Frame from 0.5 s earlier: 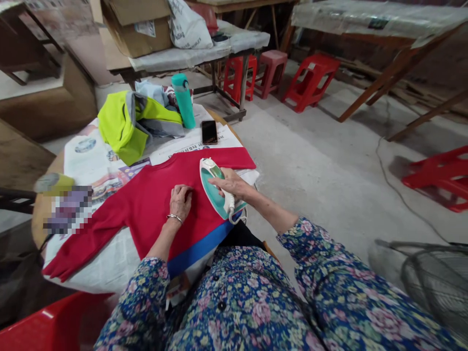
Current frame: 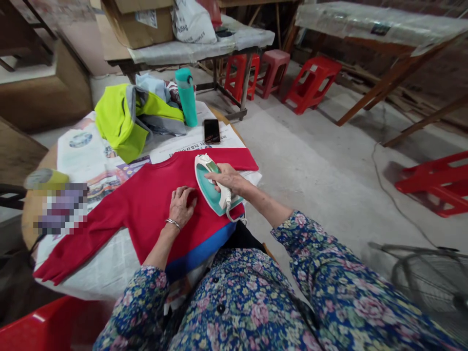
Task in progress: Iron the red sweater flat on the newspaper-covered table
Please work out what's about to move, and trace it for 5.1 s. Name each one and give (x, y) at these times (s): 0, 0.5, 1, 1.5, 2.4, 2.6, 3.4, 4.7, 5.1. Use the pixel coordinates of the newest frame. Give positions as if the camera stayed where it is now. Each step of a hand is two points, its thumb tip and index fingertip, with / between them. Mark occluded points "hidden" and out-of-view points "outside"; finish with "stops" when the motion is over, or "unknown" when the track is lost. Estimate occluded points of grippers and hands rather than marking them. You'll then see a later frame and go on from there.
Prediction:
teal and white steam iron: (215, 184) (204, 170) (217, 177) (227, 206) (181, 197) (181, 204) (182, 211) (173, 193) (169, 223)
left hand: (192, 198)/(195, 191) (194, 199)/(196, 192) (193, 196)/(195, 190) (194, 207)/(196, 197) (196, 237)/(197, 225) (192, 236)/(195, 228) (177, 235)/(182, 234) (176, 235)/(179, 231) (159, 242)/(150, 237)
right hand: (200, 178)/(210, 175) (193, 164)/(200, 164) (201, 168)/(210, 167) (211, 200)/(223, 197) (163, 192)/(170, 191) (164, 200)/(171, 198) (163, 205)/(172, 204) (151, 188)/(161, 186) (156, 227)/(167, 221)

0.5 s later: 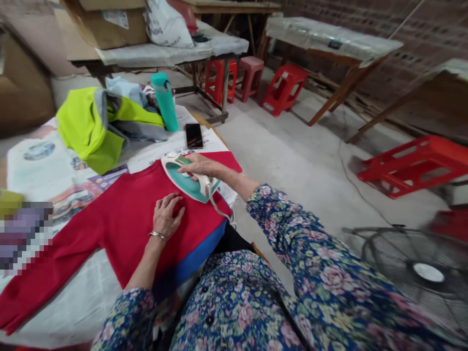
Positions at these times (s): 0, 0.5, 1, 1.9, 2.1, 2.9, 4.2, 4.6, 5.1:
teal and white steam iron: (189, 176) (203, 183) (215, 212) (166, 207) (166, 215) (167, 222) (157, 203) (154, 237) (193, 239)
left hand: (180, 207)/(183, 199) (179, 204)/(182, 198) (181, 215)/(183, 205) (186, 247)/(185, 235) (181, 247)/(184, 238) (165, 249)/(170, 246) (164, 248)/(167, 244) (144, 259)/(133, 255) (146, 256)/(141, 248)
right hand: (177, 172)/(184, 171) (186, 175)/(195, 174) (198, 207)/(210, 203) (145, 204)/(153, 202) (147, 212)/(155, 210) (146, 218)/(156, 216) (132, 201)/(143, 198) (139, 244)/(151, 235) (191, 244)/(196, 234)

